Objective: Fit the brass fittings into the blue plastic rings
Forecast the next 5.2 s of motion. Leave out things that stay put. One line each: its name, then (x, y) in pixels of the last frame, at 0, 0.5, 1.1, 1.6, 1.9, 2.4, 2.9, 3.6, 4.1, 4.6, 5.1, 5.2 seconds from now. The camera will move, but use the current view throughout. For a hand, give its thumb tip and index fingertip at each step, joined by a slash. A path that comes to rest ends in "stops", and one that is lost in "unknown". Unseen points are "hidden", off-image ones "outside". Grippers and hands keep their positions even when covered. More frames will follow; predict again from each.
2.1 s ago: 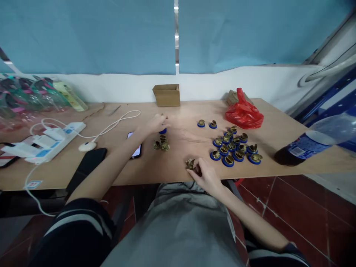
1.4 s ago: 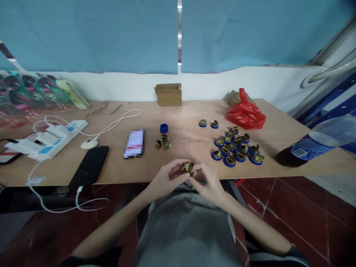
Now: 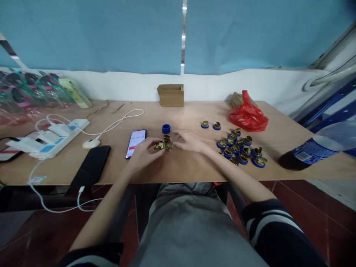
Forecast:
brass fitting with hinged lid: (160, 146) (161, 144) (162, 141) (163, 138) (162, 138) (162, 138) (162, 138) (162, 137) (161, 136) (158, 138) (160, 137) (160, 137)
left hand: (163, 149)/(162, 143) (164, 146)/(165, 140) (165, 145)/(167, 139) (165, 144)/(168, 138) unknown
right hand: (175, 144)/(171, 135) (169, 142)/(165, 141) (170, 142)/(165, 142) (170, 142)/(165, 142) (169, 142)/(166, 143) (169, 142)/(165, 142) (169, 142)/(165, 142) (169, 142)/(165, 142) (169, 142)/(165, 142) (168, 142)/(165, 142) (169, 142)/(166, 138) (169, 142)/(166, 138)

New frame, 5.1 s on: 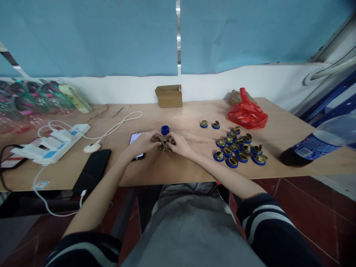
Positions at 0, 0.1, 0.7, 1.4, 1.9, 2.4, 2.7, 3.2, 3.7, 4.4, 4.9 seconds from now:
brass fitting with hinged lid: (219, 154) (219, 154) (219, 154) (219, 154) (219, 154) (219, 154) (218, 154) (218, 155) (195, 170) (188, 175) (189, 174)
blue plastic ring: (219, 157) (219, 157) (219, 157) (219, 157) (219, 157) (219, 157) (219, 157) (217, 157) (194, 171) (187, 172) (188, 171)
left hand: (161, 143)/(163, 139) (161, 142)/(163, 138) (165, 142)/(167, 137) (164, 143)/(167, 137) (166, 143)/(167, 138) (165, 137)/(165, 132) (172, 155)/(173, 155) (178, 169)/(181, 171) (190, 179)/(194, 177) (188, 179)/(191, 171) (189, 177)/(192, 170)
right hand: (168, 143)/(165, 139) (169, 143)/(165, 140) (168, 143)/(166, 140) (168, 142)/(165, 140) (173, 140)/(167, 139) (180, 133)/(173, 130) (205, 134)/(202, 136) (220, 155)/(219, 154) (202, 169)/(198, 171) (195, 177)/(191, 170) (197, 175)/(193, 169)

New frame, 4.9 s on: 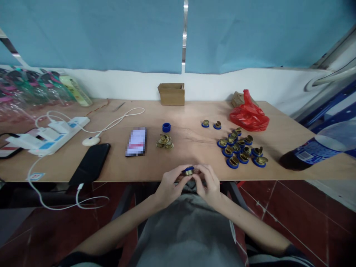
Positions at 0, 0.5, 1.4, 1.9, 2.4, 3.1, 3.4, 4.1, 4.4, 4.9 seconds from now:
brass fitting with hinged lid: (189, 172) (189, 173) (189, 170) (189, 166) (200, 157) (196, 157) (196, 158) (196, 157) (196, 157) (187, 161)
blue plastic ring: (188, 170) (188, 171) (189, 172) (187, 171) (182, 164) (176, 151) (165, 123) stops
left hand: (189, 175)/(192, 168) (187, 175)/(191, 167) (181, 173)/(183, 170) (181, 171)/(183, 169) (180, 165)/(181, 158) (175, 154)/(175, 146) (166, 125)/(166, 120) (168, 126)/(167, 122) (167, 120)/(167, 115) (186, 160)/(191, 167)
right hand: (197, 174)/(194, 168) (196, 173)/(193, 168) (190, 178)/(192, 169) (190, 177)/(192, 172) (201, 163)/(198, 156) (198, 166)/(194, 157) (198, 166)/(193, 157) (198, 166)/(194, 157) (199, 165)/(193, 157) (192, 179)/(182, 168)

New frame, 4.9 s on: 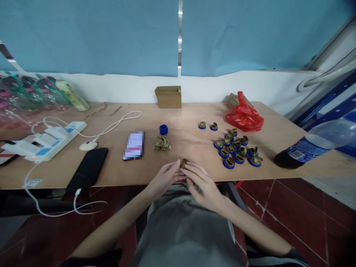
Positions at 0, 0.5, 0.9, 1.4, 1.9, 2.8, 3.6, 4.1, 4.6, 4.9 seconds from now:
brass fitting with hinged lid: (184, 163) (186, 173) (186, 173) (186, 175) (186, 173) (185, 172) (171, 160) (174, 159) (177, 159) (178, 151)
left hand: (183, 162)/(188, 168) (186, 171)/(189, 167) (190, 180)/(191, 171) (190, 182)/(190, 173) (188, 180)/(190, 169) (189, 178)/(189, 167) (174, 164)/(177, 155) (176, 162)/(178, 153) (170, 161)/(171, 162) (167, 159)/(167, 162)
right hand: (189, 180)/(179, 170) (193, 171)/(194, 171) (194, 173)/(194, 174) (194, 174)/(194, 175) (191, 174)/(192, 180) (190, 172)/(195, 181) (190, 131)/(192, 133) (187, 142)/(187, 141) (179, 163)/(175, 160) (177, 155)/(180, 149)

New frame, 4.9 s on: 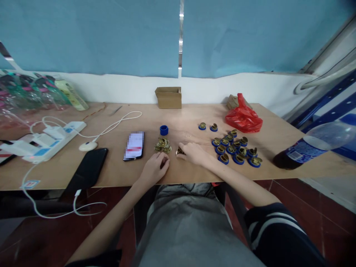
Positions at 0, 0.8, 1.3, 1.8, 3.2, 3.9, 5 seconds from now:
brass fitting with hinged lid: (180, 151) (174, 141) stops
brass fitting with hinged lid: (216, 141) (216, 141) (216, 141) (216, 141) (186, 173) (189, 176) (191, 172)
blue plastic ring: (216, 144) (216, 144) (216, 144) (216, 144) (184, 171) (187, 173) (191, 176)
left hand: (167, 160)/(168, 162) (167, 160)/(167, 162) (167, 160)/(167, 162) (167, 159)/(167, 162) (187, 170)/(190, 164) (188, 178)/(192, 169) (185, 179)/(190, 175)
right hand: (177, 155)/(180, 149) (176, 144)/(176, 140) (176, 145)/(177, 142) unknown

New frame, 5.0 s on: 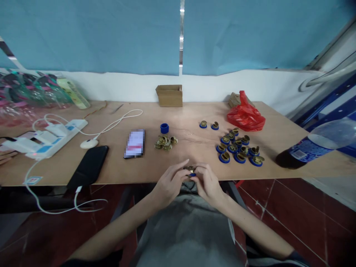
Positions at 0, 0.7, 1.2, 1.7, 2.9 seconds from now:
brass fitting with hinged lid: (190, 170) (188, 170) (186, 167) (190, 157) (192, 157)
blue plastic ring: (191, 174) (188, 173) (184, 173) (181, 165) (176, 160)
left hand: (185, 177)/(190, 173) (182, 176)/(185, 172) (177, 172)/(180, 169) (177, 164)/(179, 161) (176, 164)/(175, 156)
right hand: (194, 176)/(192, 173) (193, 176)/(193, 170) (192, 177)/(192, 174) (195, 171)/(190, 161) (191, 173)/(187, 163)

